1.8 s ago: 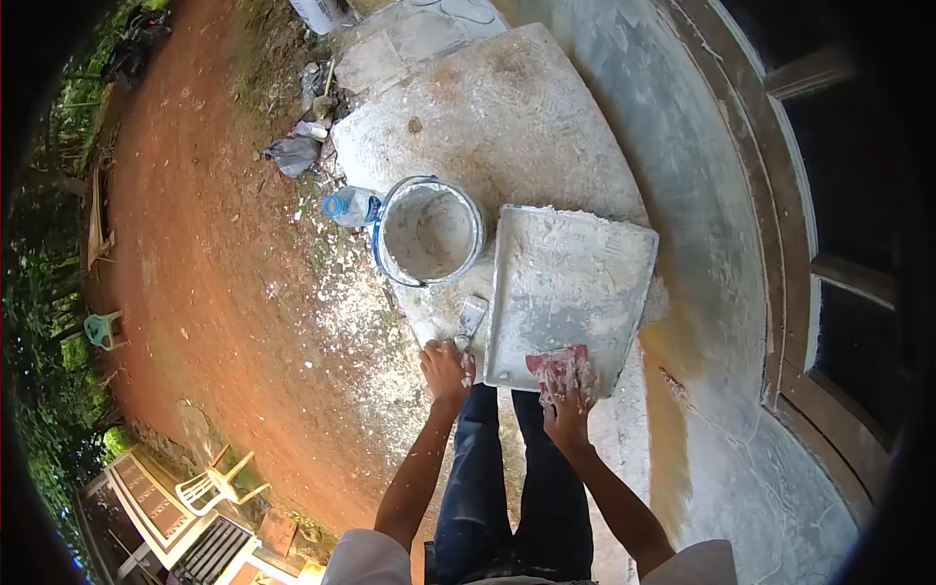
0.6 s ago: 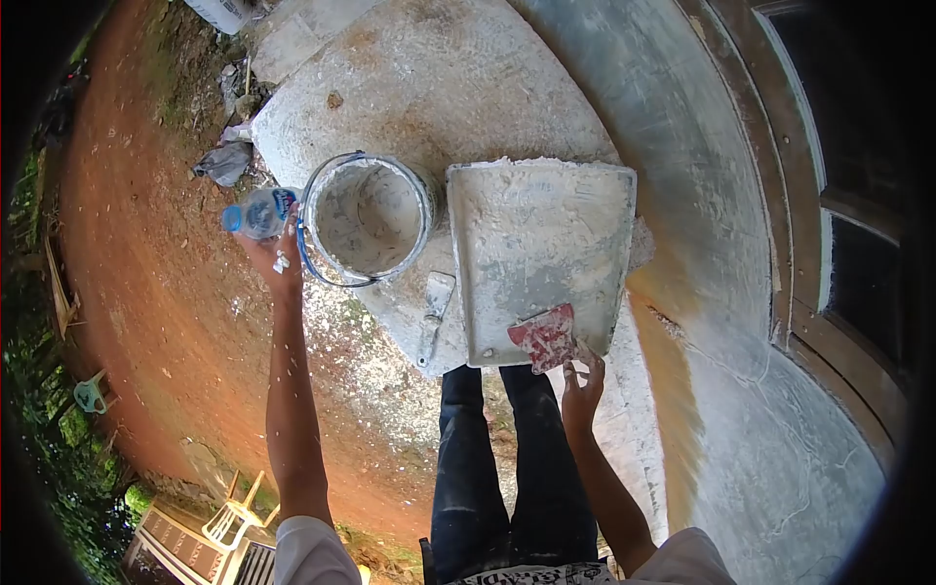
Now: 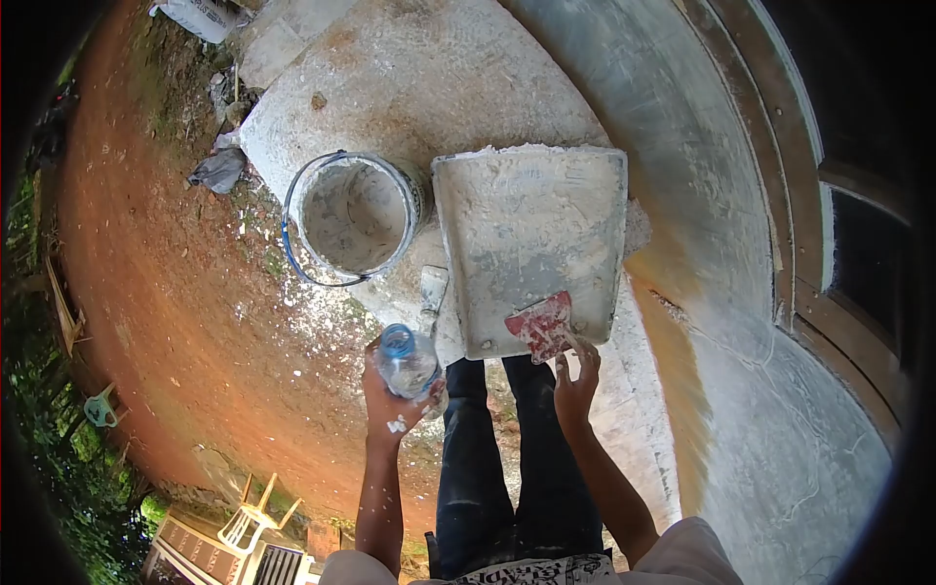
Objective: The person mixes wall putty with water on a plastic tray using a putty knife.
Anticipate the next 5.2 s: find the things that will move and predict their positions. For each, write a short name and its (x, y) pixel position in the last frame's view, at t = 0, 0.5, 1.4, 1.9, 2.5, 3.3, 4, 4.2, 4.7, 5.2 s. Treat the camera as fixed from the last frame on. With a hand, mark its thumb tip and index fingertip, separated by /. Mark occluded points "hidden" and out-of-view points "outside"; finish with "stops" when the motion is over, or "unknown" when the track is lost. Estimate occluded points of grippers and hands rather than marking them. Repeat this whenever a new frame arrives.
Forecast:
clear plastic water bottle: (408, 364) (484, 259) (484, 249) (485, 245) (432, 322) (380, 320) stops
putty knife: (430, 298) hidden hidden hidden (516, 368) (584, 307) (589, 308) (589, 309) (598, 304) (575, 265)
left hand: (443, 383)/(393, 338) (499, 292)/(467, 246) (506, 269)/(464, 250) (509, 266)/(467, 246) (468, 340)/(417, 296) (420, 325)/(363, 305) (475, 333)/(456, 309) (475, 330)/(454, 308) (469, 316)/(452, 291) (467, 310)/(451, 289)
right hand: (562, 359)/(571, 342) (439, 403)/(430, 372) (421, 363)/(429, 350) (422, 382)/(425, 359) (514, 415)/(502, 386) (569, 335)/(592, 318) (579, 335)/(596, 325) (578, 335)/(595, 321) (588, 328)/(603, 313) (569, 281)/(589, 250)

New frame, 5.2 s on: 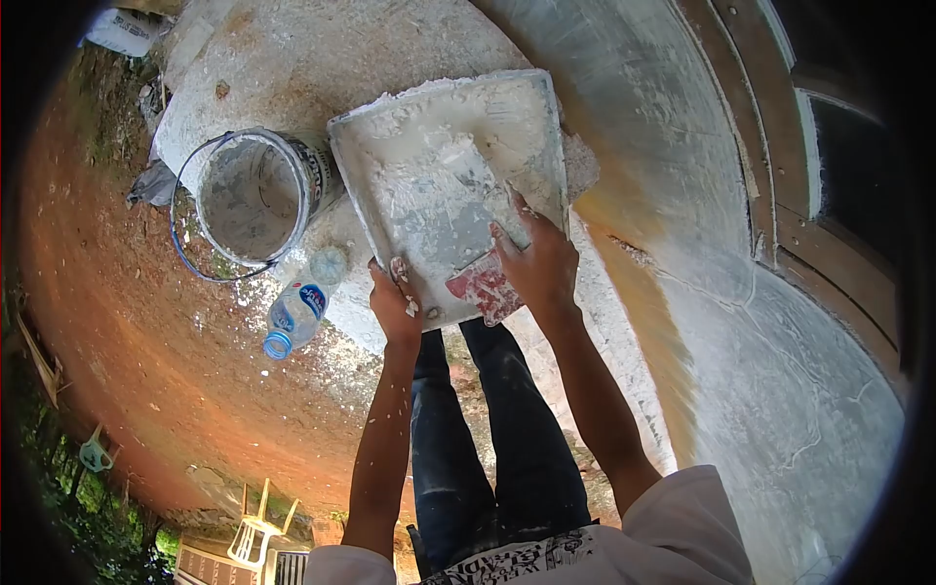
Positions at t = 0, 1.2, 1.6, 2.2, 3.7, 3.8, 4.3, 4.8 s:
putty knife: (502, 209) (538, 128) (522, 104) (461, 133) (441, 73) (436, 57) (428, 130) (436, 253)
putty-covered plastic tray: (456, 193) (449, 200) (446, 205) stops
left hand: (398, 281)/(378, 260) (390, 276)/(377, 251) (390, 287)/(372, 255) (393, 288)/(368, 257) (414, 292)/(372, 255) (411, 290)/(374, 256) (419, 297)/(376, 256) (409, 291)/(376, 257)
right hand: (503, 231)/(522, 193) (545, 150)/(561, 120) (512, 114)/(542, 92) (463, 157)/(452, 123) (425, 93)/(455, 72) (423, 83)/(448, 63) (414, 147)/(418, 118) (460, 286)/(421, 256)

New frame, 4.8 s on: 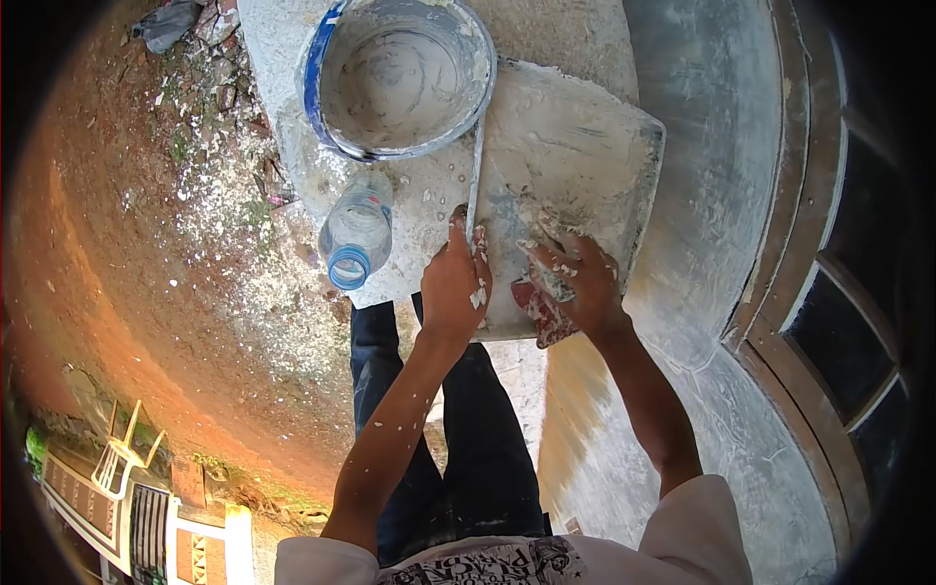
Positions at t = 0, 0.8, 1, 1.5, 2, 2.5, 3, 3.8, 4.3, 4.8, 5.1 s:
putty knife: (540, 241) (530, 236) (527, 235) (630, 165) (651, 161) (550, 127) (580, 140) (593, 94) (566, 107) (568, 109) (659, 138)
right hand: (541, 280)/(532, 238) (538, 307)/(529, 275) (546, 295)/(524, 267) (619, 158)/(637, 144) (635, 157)/(647, 140) (527, 130)/(539, 102) (559, 150)/(564, 120) (550, 81)/(566, 80) (529, 103)/(549, 99) (539, 105)/(558, 102) (642, 121)/(650, 122)

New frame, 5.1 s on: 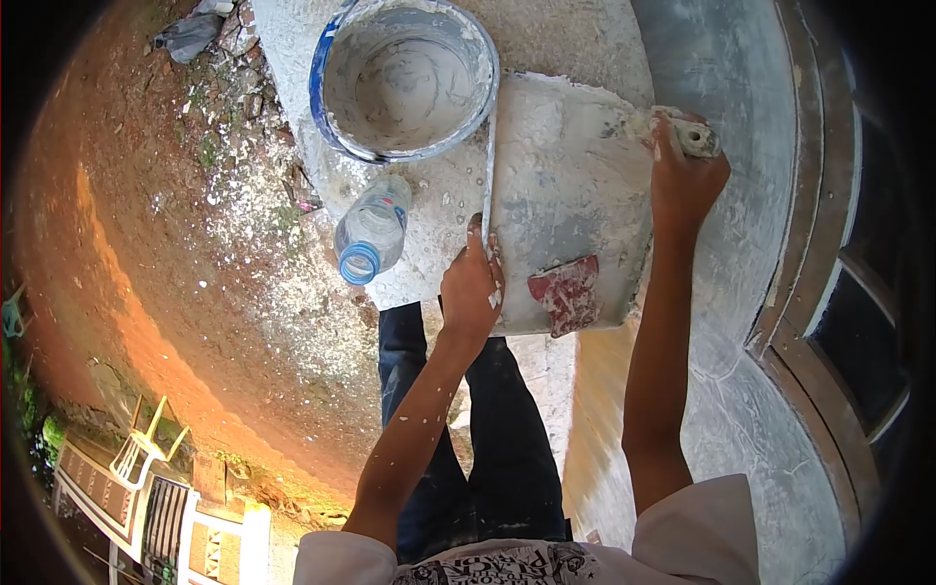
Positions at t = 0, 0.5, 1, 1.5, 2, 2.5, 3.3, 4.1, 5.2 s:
putty knife: (668, 132) (591, 116) (654, 156) (586, 124) (573, 117) (605, 114) (674, 166) (664, 154) (578, 108)
right hand: (650, 115)/(658, 116) (561, 107)/(581, 100) (641, 140)/(658, 133) (557, 116)/(580, 102) (550, 107)/(567, 96) (576, 103)/(591, 99) (671, 164)/(674, 156) (651, 149)/(658, 129) (552, 124)/(564, 104)

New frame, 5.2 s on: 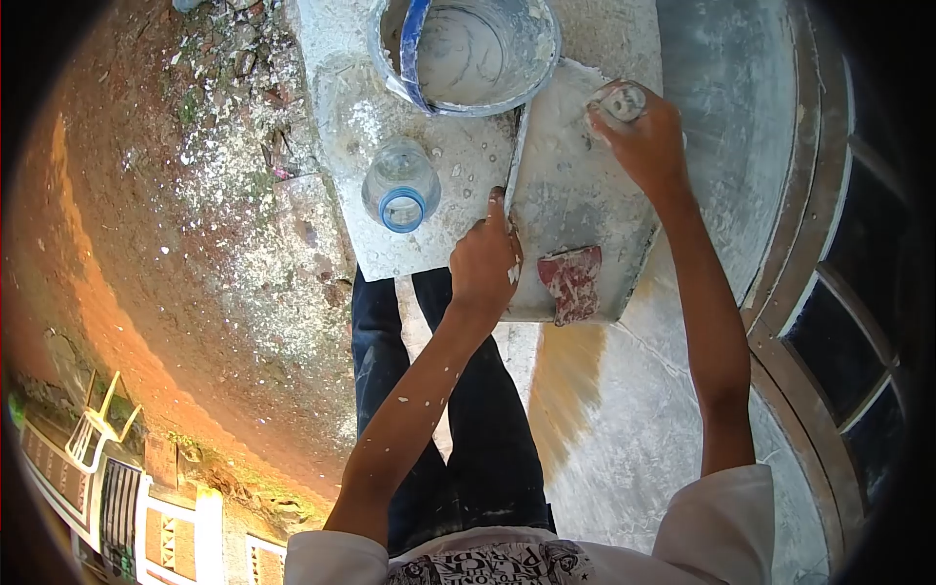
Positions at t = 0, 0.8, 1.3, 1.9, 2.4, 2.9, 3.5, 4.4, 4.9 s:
putty knife: (620, 104) (635, 115) (595, 68) (561, 234) (567, 191) (617, 136) (627, 95) (618, 91) (626, 92)
right hand: (593, 113)/(606, 97) (614, 121)/(632, 114) (580, 68)/(595, 75) (554, 281)/(545, 247) (573, 242)/(555, 203) (596, 132)/(614, 114) (588, 76)/(606, 76) (600, 79)/(611, 83) (602, 81)/(617, 81)

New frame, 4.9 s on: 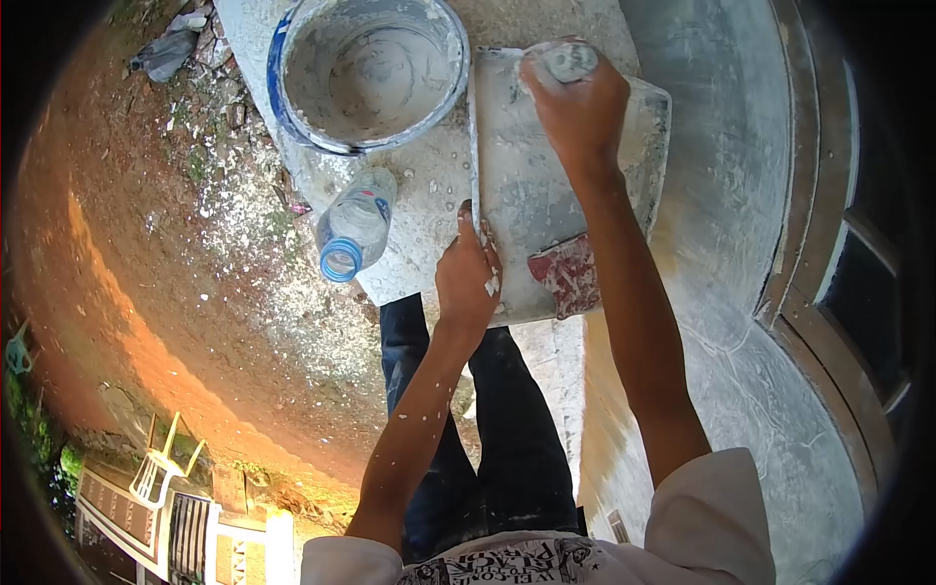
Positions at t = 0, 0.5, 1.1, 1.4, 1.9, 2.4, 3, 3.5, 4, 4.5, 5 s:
putty knife: (562, 63) (597, 74) (601, 78) (605, 83) (610, 90) (632, 92) (675, 123) (564, 65) (585, 100) (588, 103) (584, 80)
right hand: (530, 59)/(549, 53) (550, 62)/(572, 60) (561, 65)/(582, 60) (559, 71)/(580, 67) (585, 77)/(606, 74) (590, 76)/(611, 73) (676, 114)/(679, 113) (536, 62)/(560, 61) (596, 96)/(606, 93) (554, 87)/(572, 80) (534, 71)/(558, 60)

